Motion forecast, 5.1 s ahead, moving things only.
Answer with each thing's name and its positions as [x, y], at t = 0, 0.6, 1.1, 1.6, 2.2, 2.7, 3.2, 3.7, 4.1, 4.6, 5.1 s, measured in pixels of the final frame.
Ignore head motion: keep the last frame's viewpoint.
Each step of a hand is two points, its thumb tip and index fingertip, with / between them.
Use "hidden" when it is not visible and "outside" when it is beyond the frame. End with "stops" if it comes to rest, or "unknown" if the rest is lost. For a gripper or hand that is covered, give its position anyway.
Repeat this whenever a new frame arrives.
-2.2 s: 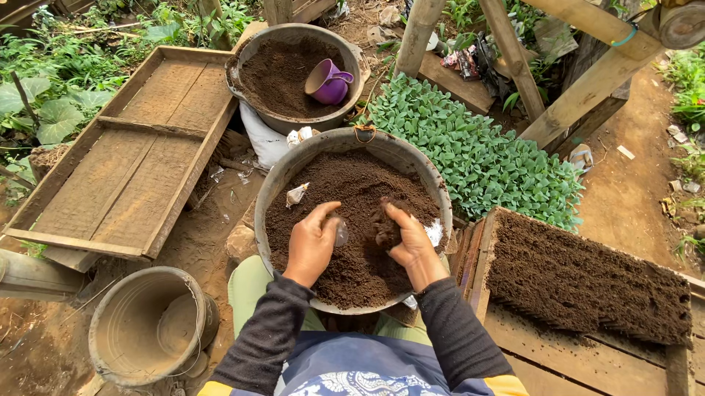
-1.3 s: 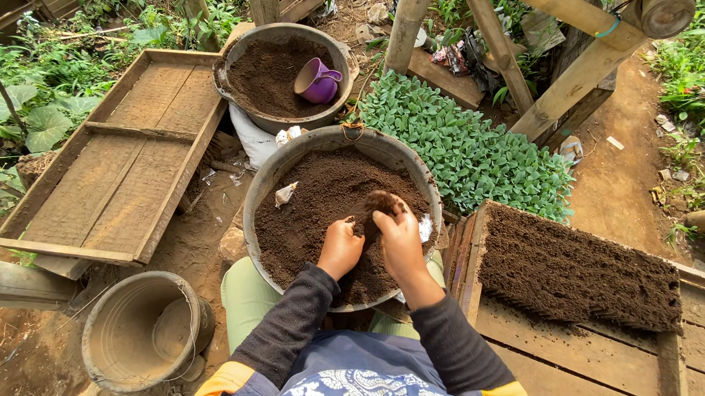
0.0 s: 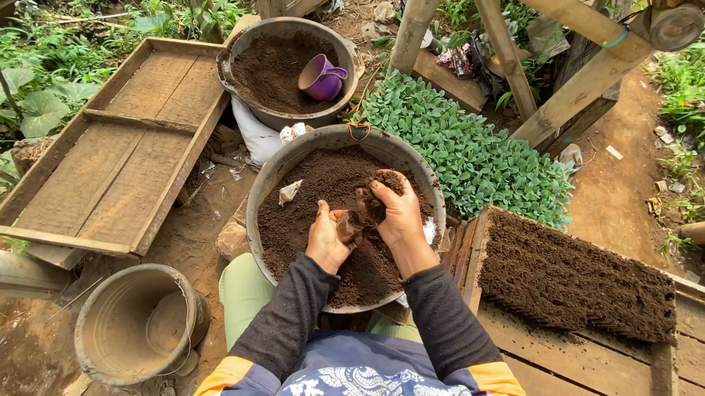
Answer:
small clear plastic seedling bag: [348, 229] [369, 226] [615, 332] [581, 326] hidden hidden hidden hidden hidden hidden hidden
small clear plastic seedling bag: hidden hidden [399, 247] [399, 247] [402, 246] [373, 226] [376, 230] [374, 228] [364, 238] [361, 235] [333, 214]
left hand: [319, 206]/[342, 216] [331, 194]/[358, 202] [338, 199]/[340, 207] [340, 200]/[342, 209] [345, 224]/[334, 229] [377, 239]/[372, 231] [368, 241]/[365, 244] [372, 238]/[376, 236] [367, 226]/[372, 240] [362, 231]/[365, 231] [316, 204]/[326, 199]
right hand: [372, 185]/[381, 173] [377, 230]/[382, 216] [611, 325]/[614, 325] [586, 318]/[583, 328] [426, 242]/[428, 240] [387, 225]/[388, 227] [389, 224]/[390, 226] [391, 226]/[391, 229] [369, 237]/[367, 235] [369, 239]/[365, 240] [336, 228]/[343, 216]

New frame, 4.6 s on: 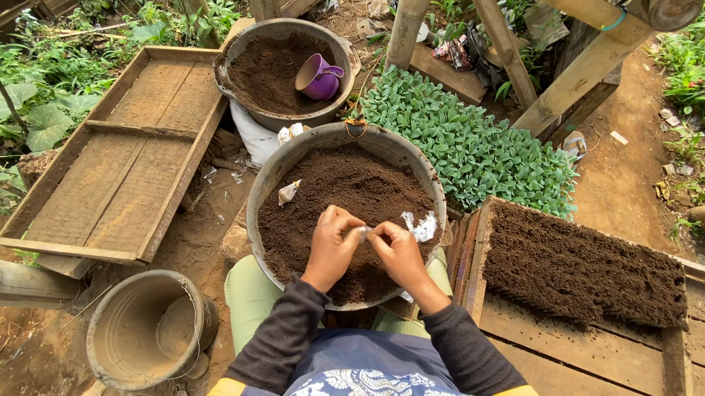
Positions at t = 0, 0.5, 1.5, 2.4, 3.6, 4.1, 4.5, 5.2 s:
small clear plastic seedling bag: [362, 232] [334, 212] [350, 220] [340, 225] [396, 216] [629, 321] [603, 323] hidden
left hand: [363, 229]/[366, 229] [316, 203]/[325, 198] [351, 232]/[360, 222] [331, 189]/[345, 206] [328, 194]/[360, 206] [318, 193]/[321, 200] [319, 194]/[323, 202] [325, 221]/[319, 216]
right hand: [371, 236]/[367, 238] [338, 227]/[344, 214] [365, 203]/[363, 187] [333, 259]/[341, 238] [407, 224]/[413, 209] [640, 324]/[647, 320] [606, 324]/[600, 322] [415, 240]/[417, 238]

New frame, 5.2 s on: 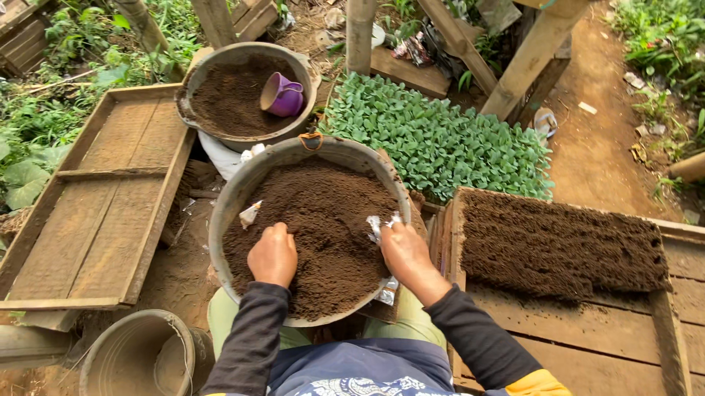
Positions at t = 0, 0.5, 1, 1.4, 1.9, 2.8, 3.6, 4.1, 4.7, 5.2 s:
small clear plastic seedling bag: [380, 230] [365, 240] [342, 248] [343, 242] [342, 232] [319, 252] [287, 249] [320, 233] [325, 238] [304, 228]
left hand: [290, 237]/[284, 233] [320, 228]/[321, 228] [336, 241]/[341, 245] [340, 250]/[340, 258] [326, 235]/[328, 234] [319, 247]/[318, 236] [286, 232]/[293, 231] [318, 245]/[319, 244] [320, 244]/[334, 230] [300, 222]/[310, 213]
right hand: [385, 242]/[386, 240] [374, 233]/[371, 230] [351, 242]/[350, 242] [351, 234]/[350, 239] [358, 223]/[357, 229] [333, 251]/[326, 251] [308, 236]/[310, 223] [334, 199]/[339, 186] [347, 246]/[333, 243] [326, 264]/[316, 246]

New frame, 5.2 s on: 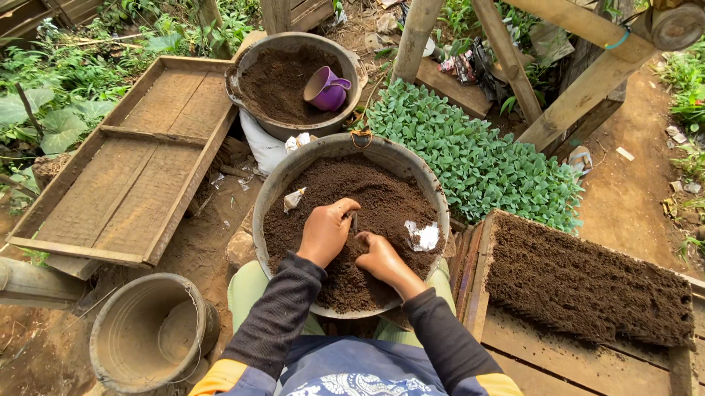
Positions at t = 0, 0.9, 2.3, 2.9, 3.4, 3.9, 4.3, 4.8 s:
small clear plastic seedling bag: [351, 221] [368, 233] [353, 232] [365, 227] [623, 309] [625, 344] hidden hidden
left hand: [348, 215]/[359, 208] [358, 229]/[371, 219] [321, 208]/[351, 218] [327, 200]/[363, 209] [335, 197]/[343, 205] [341, 196]/[345, 207] [347, 204]/[346, 207] [340, 220]/[330, 232]
right hand: [360, 261]/[352, 241] [378, 247]/[372, 243] [376, 186]/[387, 175] [370, 235]/[376, 218] [621, 306]/[628, 306] [622, 341]/[619, 343] [575, 276]/[576, 274] [416, 251]/[421, 247]

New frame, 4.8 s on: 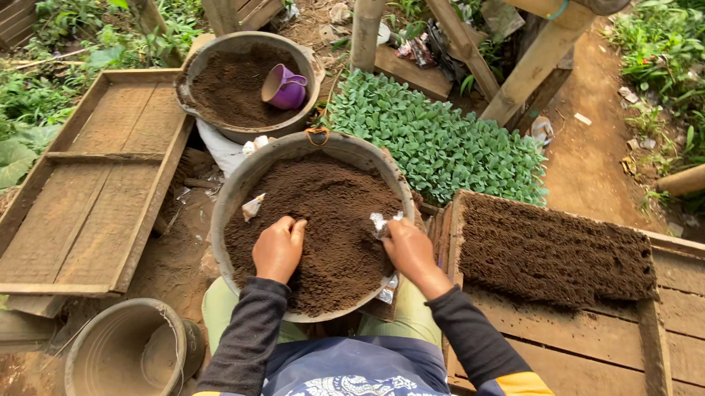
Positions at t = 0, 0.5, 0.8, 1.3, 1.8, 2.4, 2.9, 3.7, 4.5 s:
small clear plastic seedling bag: [382, 227] [361, 236] [350, 242] [347, 231] [349, 228] [350, 232] [341, 246] [344, 236] [335, 243]
left hand: [303, 222]/[296, 235] [352, 243]/[357, 244] [347, 239]/[347, 246] [345, 241]/[348, 240] [338, 244]/[337, 251] [345, 239]/[347, 240] [338, 236]/[342, 245] [350, 243]/[349, 243] [328, 238]/[340, 243]
right hand: [386, 242]/[390, 238] [373, 234]/[373, 234] [357, 235]/[357, 236] [358, 224]/[360, 227] [365, 219]/[366, 223] [362, 224]/[364, 226] [349, 238]/[348, 237] [354, 234]/[356, 235] [342, 251]/[340, 231]

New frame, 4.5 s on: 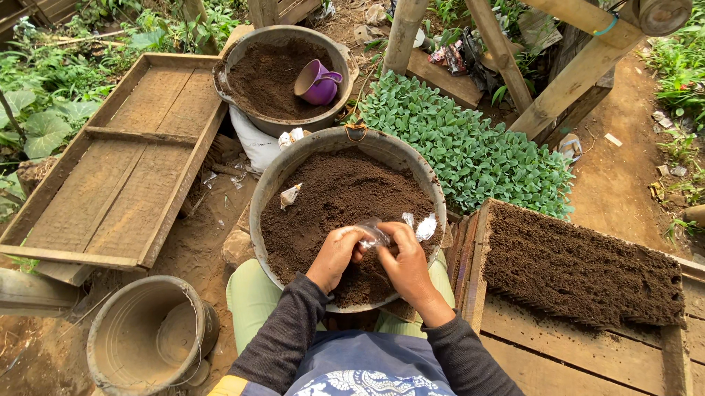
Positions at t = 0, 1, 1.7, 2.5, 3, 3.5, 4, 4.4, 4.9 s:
small clear plastic seedling bag: [371, 236] [333, 218] [347, 229] [360, 227] [360, 226] [356, 235] [347, 233] [353, 234] [367, 230]
left hand: [364, 232]/[374, 238] [324, 214]/[323, 200] [336, 223]/[343, 208] [356, 234]/[371, 222] [369, 233]/[379, 219] [346, 204]/[364, 219] [335, 198]/[348, 220] [324, 214]/[357, 218] [327, 204]/[360, 211]
right hand: [379, 245]/[378, 225] [335, 235]/[342, 222] [356, 224]/[353, 212] [377, 188]/[383, 172] [384, 214]/[380, 201] [367, 246]/[361, 230] [358, 244]/[356, 228] [369, 192]/[382, 181] [375, 237]/[380, 221]

